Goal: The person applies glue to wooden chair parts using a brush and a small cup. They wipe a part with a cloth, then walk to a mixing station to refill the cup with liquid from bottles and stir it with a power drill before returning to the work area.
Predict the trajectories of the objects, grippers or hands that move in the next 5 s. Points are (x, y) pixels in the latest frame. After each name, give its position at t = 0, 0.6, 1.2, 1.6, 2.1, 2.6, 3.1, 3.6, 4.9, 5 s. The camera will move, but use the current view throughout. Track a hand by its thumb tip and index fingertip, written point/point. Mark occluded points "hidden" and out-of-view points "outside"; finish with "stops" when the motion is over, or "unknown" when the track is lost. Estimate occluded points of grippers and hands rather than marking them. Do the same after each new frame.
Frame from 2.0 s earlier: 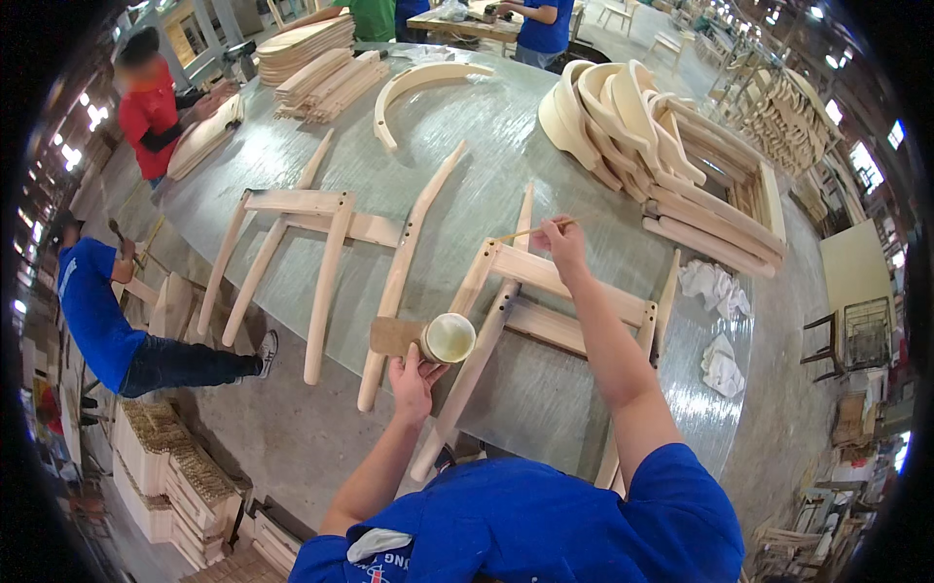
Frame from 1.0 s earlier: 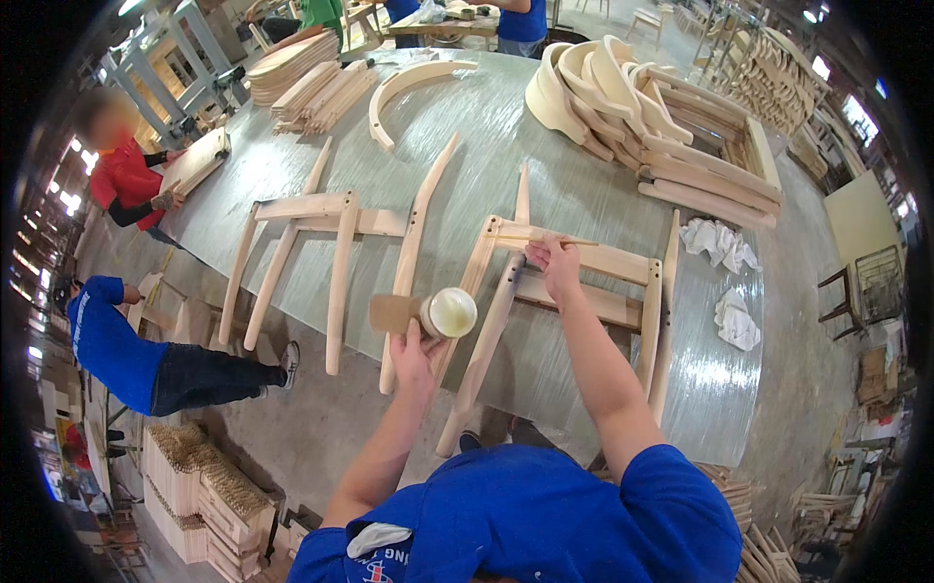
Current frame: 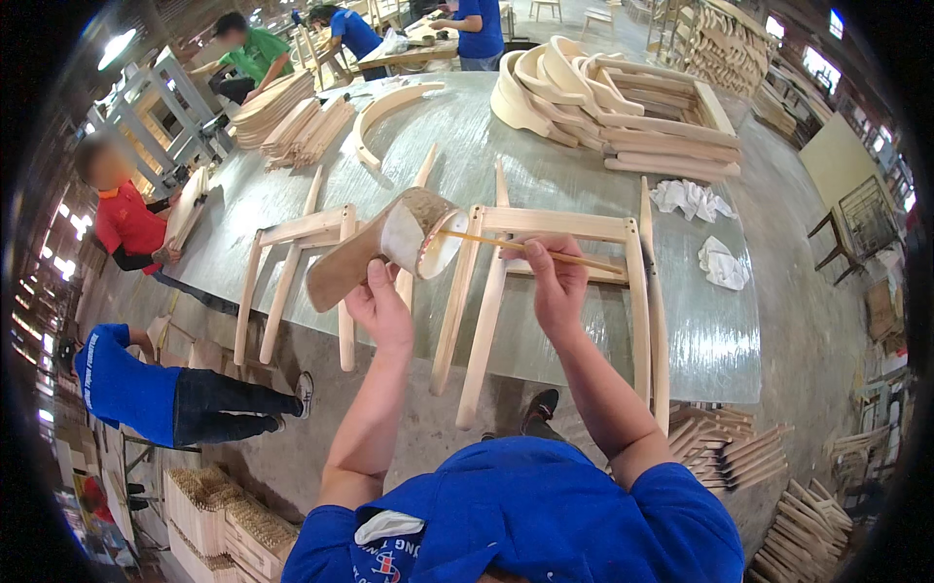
glue cup with wooden handle: (416, 236) (460, 244) (459, 263) (436, 296) (438, 304) (446, 301) (446, 302) (447, 306) (446, 318) (443, 319)
thin glue brush: (528, 251) (542, 251) (551, 236) (527, 230) (521, 223) (512, 213) (501, 226) (540, 230) (545, 277) (543, 278)
left hand: (370, 262)/(362, 250) (433, 257)/(428, 251) (436, 273)/(433, 270) (413, 308)/(412, 307) (413, 316)/(414, 317) (421, 313)/(420, 309) (419, 314)/(419, 311) (421, 314)/(421, 310) (418, 325)/(418, 322) (417, 326)/(417, 322)
right hand: (536, 245)/(530, 248) (546, 244)/(546, 244) (547, 231)/(549, 234) (521, 234)/(527, 235) (514, 226)/(521, 226) (505, 217)/(513, 220) (497, 235)/(502, 237) (543, 221)/(543, 228) (543, 276)/(547, 271) (544, 276)/(546, 272)

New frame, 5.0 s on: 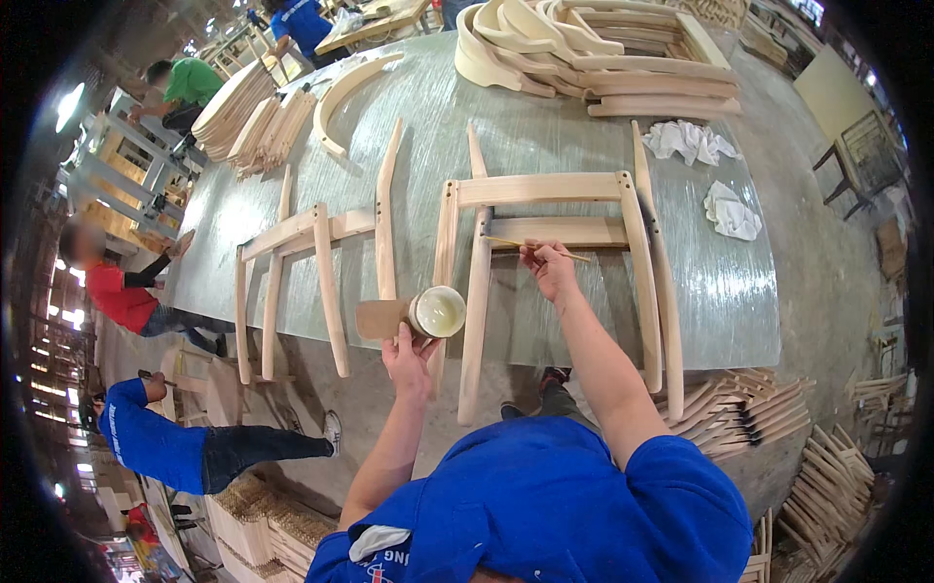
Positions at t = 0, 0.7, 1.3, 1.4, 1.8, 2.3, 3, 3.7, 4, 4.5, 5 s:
glue cup with wooden handle: (432, 312) (518, 236) (631, 202) (630, 197) (617, 161) (599, 177) (589, 188) (568, 214) (568, 215) (569, 217) (575, 219)
thin glue brush: (537, 249) (627, 260) (731, 243) (732, 240) (689, 217) (680, 197) (687, 175) (662, 168) (662, 155) (647, 149) (645, 158)
left hand: (404, 324)/(405, 318) (474, 247)/(470, 229) (587, 211)/(577, 186) (587, 205)/(576, 180) (579, 172)/(573, 157) (571, 182)/(569, 180) (563, 192)/(558, 190) (540, 218)/(538, 215) (540, 220)/(539, 219) stops
right hand: (538, 248)/(540, 242) (620, 259)/(615, 255) (731, 243)/(722, 236) (733, 238)/(725, 230) (693, 210)/(685, 212) (686, 192)/(685, 192) (684, 171)/(685, 172) (657, 167)/(660, 167) (654, 158)/(658, 158) (640, 155)/(644, 157) (639, 164)/(646, 169)

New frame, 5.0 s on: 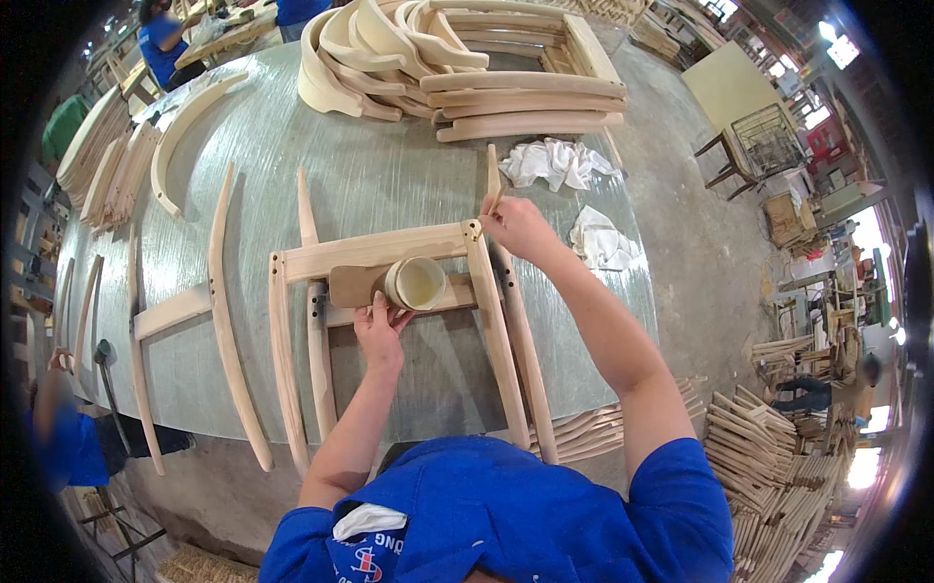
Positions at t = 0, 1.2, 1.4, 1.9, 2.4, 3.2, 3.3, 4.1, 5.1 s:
glue cup with wooden handle: (412, 283) (408, 300) (415, 284) (465, 287) (539, 359) (487, 266) (488, 267) (485, 271) (402, 319)
thin glue brush: (492, 206) (529, 235) (540, 238) (608, 298) (639, 341) (568, 291) (572, 293) (582, 280) (551, 249)
left hand: (378, 294)/(378, 287) (373, 309)/(372, 300) (373, 295)/(368, 280) (363, 300)/(347, 263) (380, 385)/(347, 345) (437, 274)/(433, 260) (440, 275)/(435, 261) (448, 277)/(448, 270) (372, 334)/(367, 326)
right hand: (483, 214)/(493, 217) (535, 228)/(538, 231) (546, 231)/(548, 233) (592, 304)/(593, 300) (635, 344)/(637, 338) (576, 291)/(573, 287) (576, 292)/(575, 288) (587, 280)/(588, 278) (540, 255)/(546, 253)

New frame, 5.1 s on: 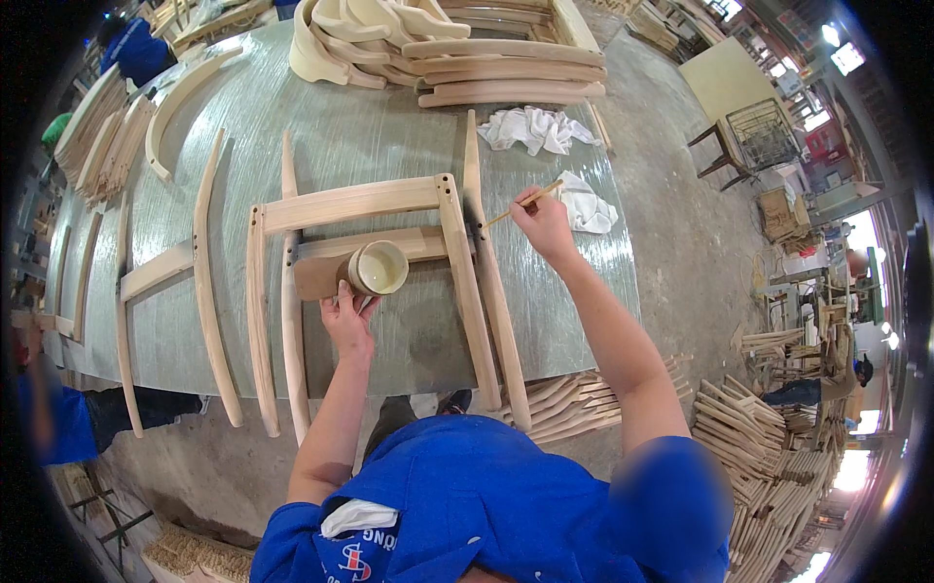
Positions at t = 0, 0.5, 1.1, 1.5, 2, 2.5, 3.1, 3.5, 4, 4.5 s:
glue cup with wooden handle: (374, 268) (371, 270) (381, 275) (396, 278) (391, 283) (406, 285) (587, 251) (592, 245) stops
thin glue brush: (524, 203) (494, 212) (505, 204) (496, 204) (536, 224) (530, 238) (613, 292) (604, 283) (601, 298) (601, 298)
U-shaped wooden chair leg frame: (352, 203) (352, 203) (352, 203) (352, 203) (352, 203) (352, 203) (352, 203) (352, 203) (352, 203) (268, 255)
H-shaped chair frame with dark stains: (397, 243) (397, 243) (397, 243) (397, 243) (397, 243) (397, 243) (397, 243) (397, 243) (397, 243) (320, 284)
H-shaped wooden chair frame: (158, 271) (158, 271) (158, 271) (158, 271) (158, 271) (158, 271) (158, 271) (158, 271) (148, 283) (110, 313)
left hand: (343, 283)/(340, 276) (341, 286)/(338, 280) (349, 289)/(346, 282) (359, 289)/(355, 280) (355, 293)/(349, 282) (366, 295)/(361, 282) (566, 229)/(562, 230) (498, 231)/(494, 226) (230, 377)/(206, 366) (177, 388)/(159, 374)
right hand: (513, 208)/(520, 207) (492, 206)/(497, 204) (498, 206)/(504, 207) (492, 213)/(498, 212) (539, 213)/(539, 218) (537, 230)/(537, 237) (628, 316)/(622, 305) (619, 297)/(609, 287) (508, 357)/(516, 327) (465, 403)/(488, 360)

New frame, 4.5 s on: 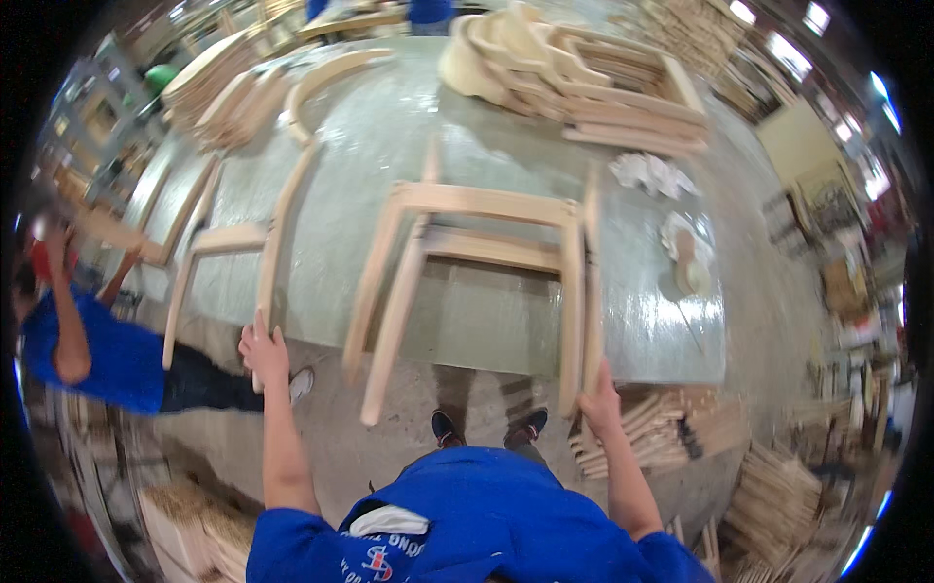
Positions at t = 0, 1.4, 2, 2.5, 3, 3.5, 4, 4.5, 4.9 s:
U-shaped wooden chair leg frame: (486, 203) (523, 138) hidden hidden hidden (561, 184) (376, 200) (312, 202) (244, 184)
H-shaped chair frame with dark stains: (499, 249) (535, 167) hidden hidden hidden (564, 229) (416, 245) (333, 231) (320, 224)
H-shaped wooden chair frame: (229, 239) (94, 162) stops
curved wooden backrest with slot: hidden hidden hidden hidden hidden (628, 126) (623, 276) (603, 278) (545, 267)
left hand: (279, 335)/(262, 316) (493, 120)/(486, 117) (471, 67)/(455, 70) unknown
right hand: (578, 393)/(603, 356) (642, 400)/(611, 404) (553, 191)/(537, 183) (581, 185)/(568, 175) (644, 187)/(627, 172) (666, 237)/(685, 198) (661, 328)/(664, 298) (654, 337)/(653, 305) (609, 323)/(608, 291)

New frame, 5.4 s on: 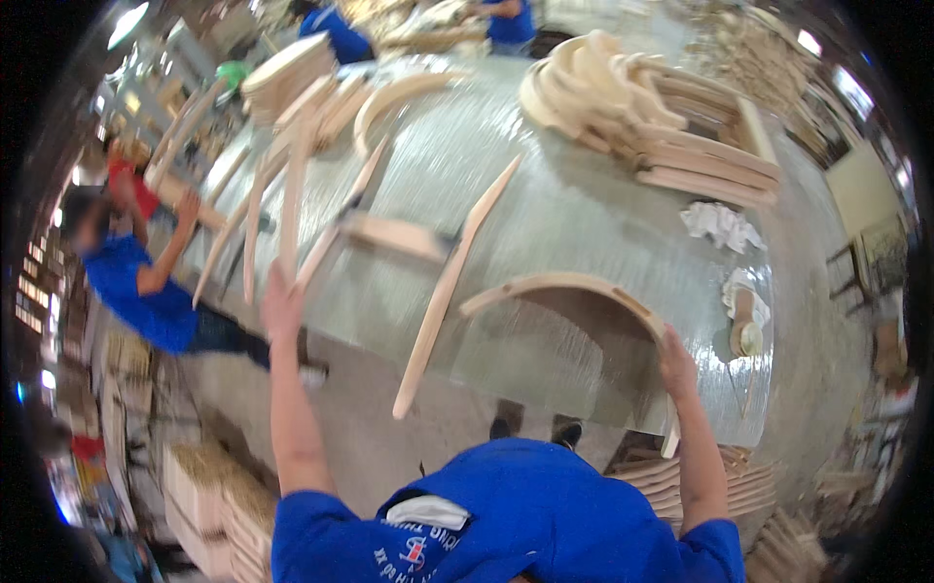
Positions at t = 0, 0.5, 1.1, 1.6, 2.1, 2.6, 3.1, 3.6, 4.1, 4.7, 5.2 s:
U-shaped wooden chair leg frame: (292, 124) outside (562, 52) (549, 52) (585, 51) (600, 46) (612, 34) (619, 56) (646, 54) (644, 45) (673, 60)
white wiping cloth: (721, 224) (721, 224) (721, 224) (733, 234) (735, 141) (623, 115) (663, 86) (671, 156) (687, 161) (696, 148) (671, 175)
left hand: (302, 286)/(280, 260) (188, 404)/(177, 363) (522, 286)/(501, 242) (494, 309)/(461, 255) (522, 226)/(482, 180) (542, 256)/(511, 195) (561, 259)/(537, 194) (568, 240)/(533, 159) (574, 258)/(551, 179) (583, 247)/(552, 166) (608, 223)/(580, 156)
right hand: (665, 360)/(673, 327) (685, 335)/(703, 312) (719, 301)/(721, 294) (728, 247)/(741, 243) (751, 134)/(744, 120) (644, 82)/(667, 66) (652, 91)/(670, 75) (680, 137)/(685, 129) (704, 141)/(711, 141) (703, 119)/(714, 121) (703, 132)/(710, 133)

